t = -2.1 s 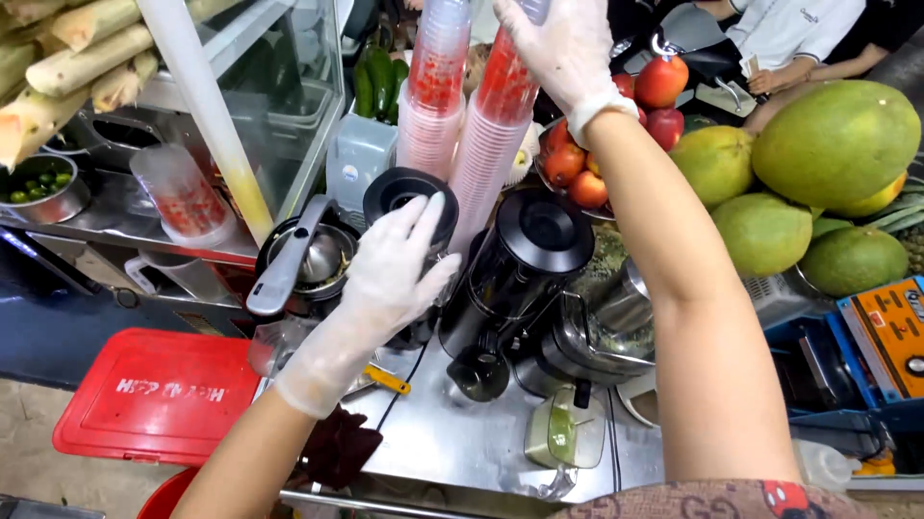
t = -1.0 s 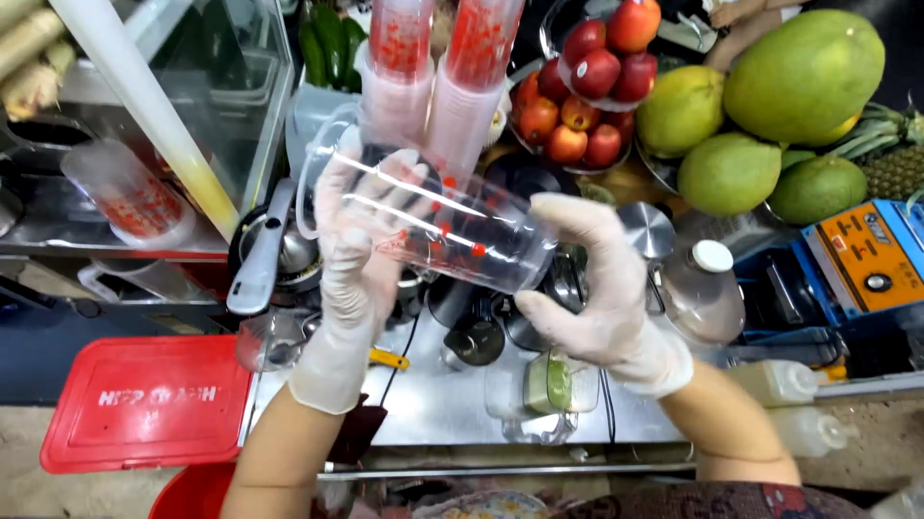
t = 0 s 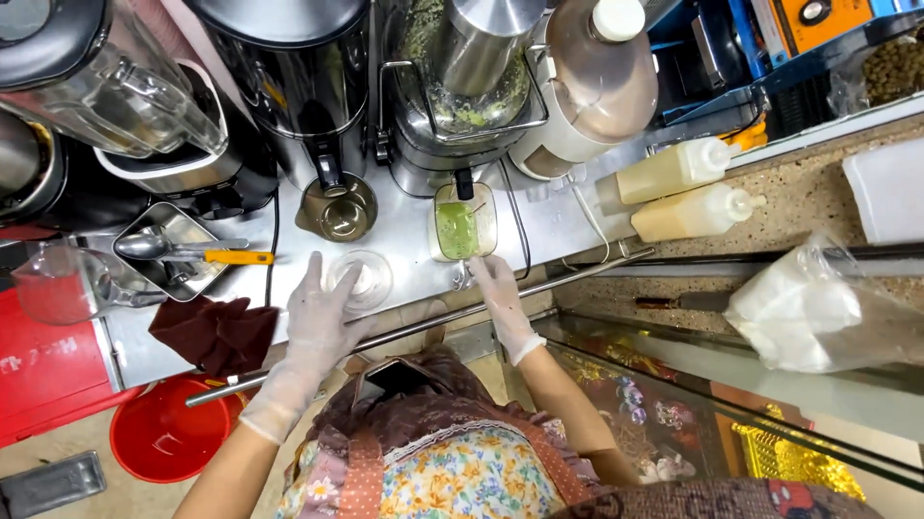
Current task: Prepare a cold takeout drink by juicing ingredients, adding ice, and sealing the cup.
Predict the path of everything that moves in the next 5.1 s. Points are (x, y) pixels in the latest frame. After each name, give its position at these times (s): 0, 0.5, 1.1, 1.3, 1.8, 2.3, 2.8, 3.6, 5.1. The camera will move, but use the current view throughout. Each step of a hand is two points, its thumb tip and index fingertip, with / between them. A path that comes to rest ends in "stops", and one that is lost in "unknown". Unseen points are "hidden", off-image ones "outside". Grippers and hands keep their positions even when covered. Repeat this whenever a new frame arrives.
clear plastic cup with red print: (360, 281) (373, 272) (373, 272) (373, 272) (373, 272) (373, 272) (371, 276) (369, 280) (383, 304)
steel juicer with clear pulp cover: (462, 89) (471, 91) (479, 126) (481, 144) (465, 111) (460, 99) (443, 91) stops
clear square juice pitcher: (463, 223) (471, 220) (485, 298) (484, 289) (480, 268) (469, 219) (460, 222) (462, 220) (469, 269)
left hand: (376, 317)/(356, 270) (560, 44)/outside (572, 193)/(580, 122) (568, 224)/(585, 149) (572, 155)/(581, 86) (521, 41)/outside (395, 201)/(368, 140) (390, 296)/(340, 252) (436, 309)/(385, 236)
right hand: (478, 259)/(484, 255) (475, 260)/(464, 272) (492, 289)/(480, 300) (479, 319)/(482, 297) (487, 289)/(476, 304) (486, 257)/(471, 262) (445, 198)/(474, 191) (475, 256)/(463, 265) (419, 319)/(474, 299)

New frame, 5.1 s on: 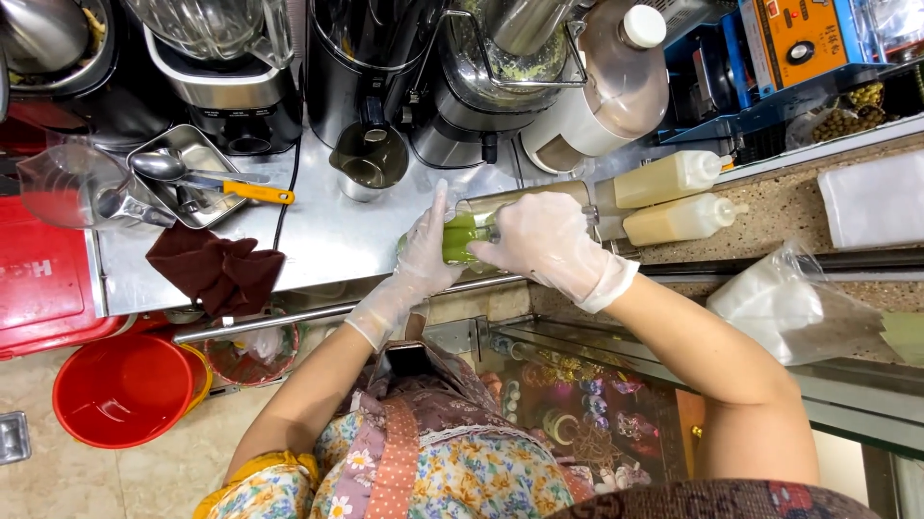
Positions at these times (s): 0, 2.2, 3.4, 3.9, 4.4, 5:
clear plastic cup with red print: (422, 248) hidden (401, 229) stops
clear square juice pitcher: (513, 219) (481, 185) stops
small jar of brown powder: hidden (602, 43) (394, 251) (381, 252) (386, 251) (337, 253)
red jar lid: hidden (602, 33) (386, 210) (373, 214) (376, 214) (318, 221)
right hand: (471, 252)/(522, 241) (597, 40)/(606, 38) (433, 240)/(431, 231) (413, 247)/(407, 239) (425, 246)/(422, 248) (433, 235)/(434, 235)

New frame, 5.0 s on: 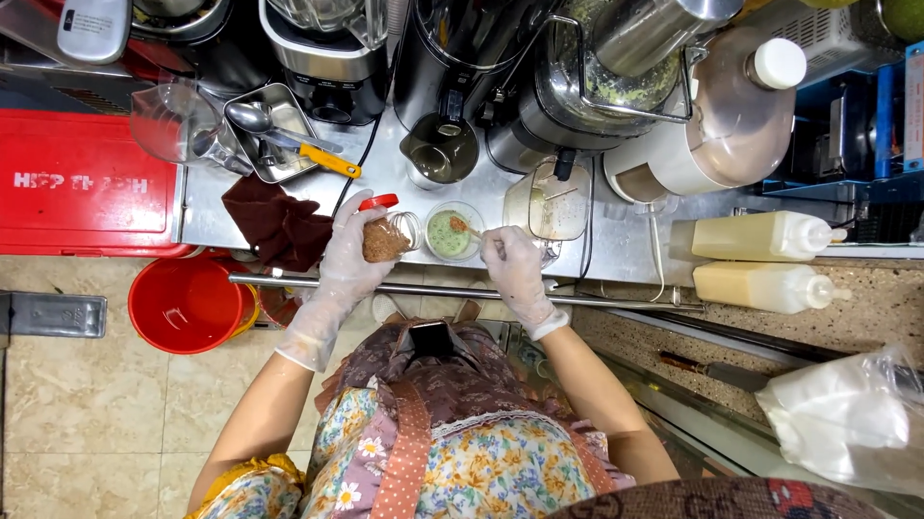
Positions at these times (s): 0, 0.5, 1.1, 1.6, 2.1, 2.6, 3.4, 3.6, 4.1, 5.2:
small jar of brown powder: (388, 236) (426, 260) (468, 257) (618, 228) (774, 114) hidden hidden hidden hidden hidden
red jar lid: (378, 202) (427, 221) (516, 257) (650, 208) (792, 99) hidden hidden hidden hidden hidden
tiny spice spoon: (466, 228) (452, 261) hidden hidden hidden hidden hidden hidden hidden hidden
squeeze bottle of clear yellowish syrup: (756, 236) (756, 236) (756, 236) (756, 236) (756, 236) (756, 236) (763, 234) (755, 255) (480, 279) (238, 273)
left hand: (401, 257)/(383, 213) (432, 283)/(424, 230) (478, 297)/(474, 235) (618, 250)/(626, 195) (711, 243)/(726, 204) (701, 251)/(715, 202) (787, 243)/(778, 209) (766, 278)/(765, 219) (498, 313)/(441, 253) (244, 283)/(168, 249)
right hand: (486, 241)/(487, 241) (458, 261)/(458, 245) (512, 277)/(512, 223) (638, 213)/(650, 220) (776, 97)/(811, 100) (758, 79)/(776, 77) (819, 219)/(827, 212) (810, 238)/(818, 232) (491, 313)/(505, 299) (300, 150)/(300, 148)

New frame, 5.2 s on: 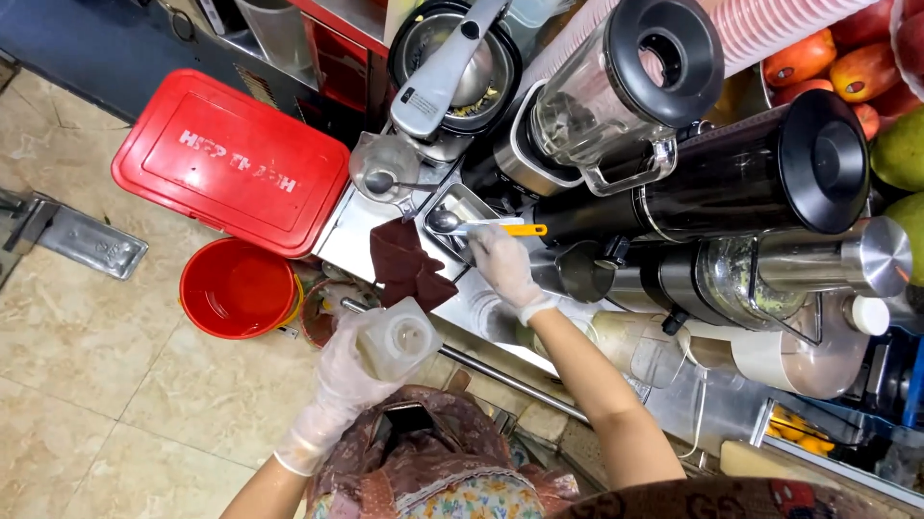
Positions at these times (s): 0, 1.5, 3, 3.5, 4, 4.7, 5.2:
squeeze bottle of clear yellowish syrup: (393, 343) (391, 353) (422, 347) (474, 350) (508, 327) (509, 334) (510, 364)
long metal spoon: (397, 183) (397, 183) (397, 183) (421, 194) (601, 322) (608, 424) (585, 368)
yellow-handled utensil: (517, 229) (517, 229) (534, 243) stops
left hand: (418, 368)/(375, 317) (413, 376)/(371, 323) (452, 378)/(416, 320) (491, 387)/(468, 325) (524, 358)/(513, 301) (529, 366)/(514, 315) (538, 403)/(527, 348)
right hand: (472, 247)/(470, 244) (444, 237)/(455, 234) (469, 234)/(475, 221) (457, 212)/(455, 208) (642, 387)/(633, 375) (687, 483)/(654, 422) (656, 421)/(633, 400)

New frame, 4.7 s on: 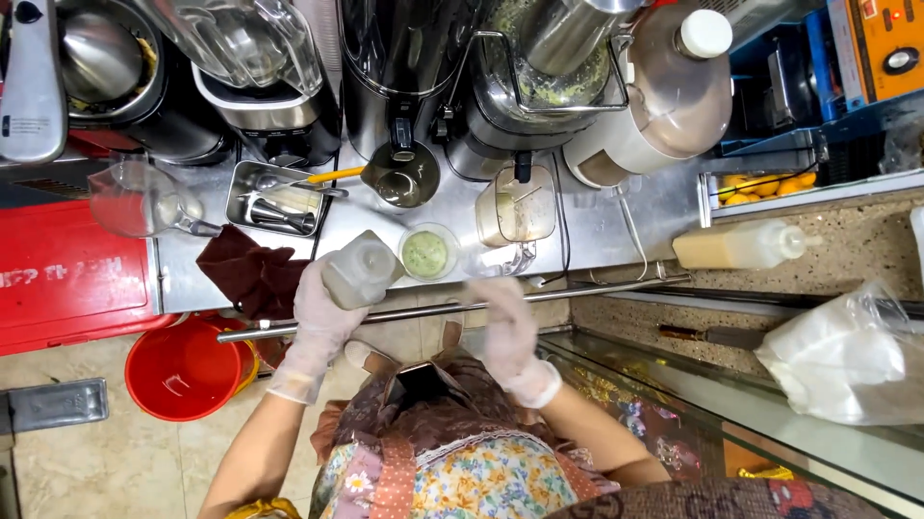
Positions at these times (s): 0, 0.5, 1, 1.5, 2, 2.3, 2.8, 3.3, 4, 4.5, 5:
squeeze bottle of clear yellowish syrup: (358, 274) (369, 304) (366, 314) (366, 319) (370, 322) (371, 322) (374, 323) (371, 327) (438, 329) (701, 273) (758, 176)
long metal spoon: (455, 307) (458, 259) (461, 263) (449, 265) (459, 265) (454, 265) (460, 264) (458, 270) (467, 263) hidden hidden
left hand: (376, 295)/(331, 258) (386, 327)/(352, 283) (383, 331)/(347, 296) (386, 336)/(351, 294) (388, 340)/(353, 301) (389, 339)/(355, 300) (389, 339)/(359, 303) (387, 341)/(353, 308) (437, 368)/(406, 314) (667, 311)/(662, 252) (744, 203)/(728, 167)
right hand: (514, 324)/(469, 285) (526, 271)/(502, 264) (525, 275)/(501, 269) (500, 302)/(487, 287) (520, 283)/(498, 275) (507, 302)/(493, 288) (521, 289)/(502, 278) (521, 284)/(499, 277) (484, 294)/(475, 280) (741, 297)/(752, 273) (744, 232)/(788, 254)

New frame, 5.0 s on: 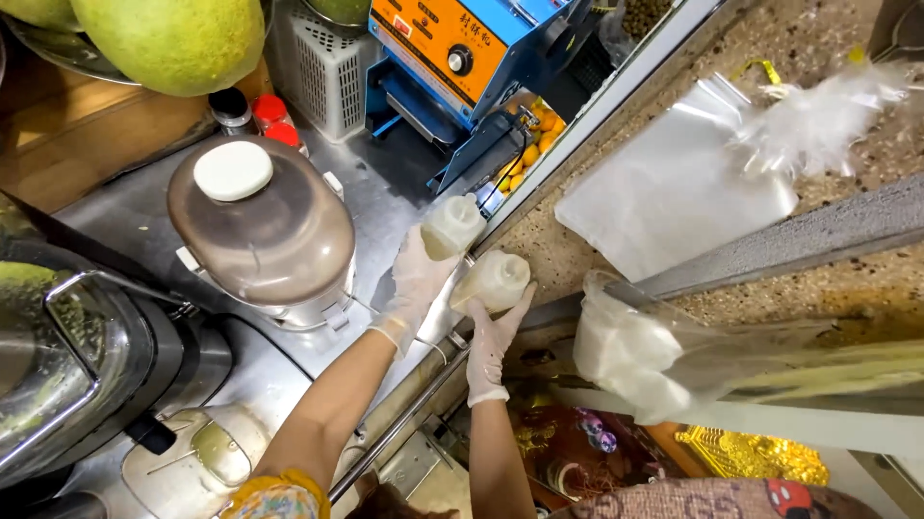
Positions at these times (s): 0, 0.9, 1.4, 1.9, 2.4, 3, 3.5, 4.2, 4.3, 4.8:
squeeze bottle of clear yellowish syrup: (449, 231) (439, 277) stops
squeeze bottle of creamy condensed milk: (491, 283) outside outside outside outside outside outside outside outside outside
left hand: (463, 257)/(427, 230) outside outside outside outside outside outside outside outside outside
right hand: (471, 299)/(530, 281) outside outside outside outside outside outside outside outside outside

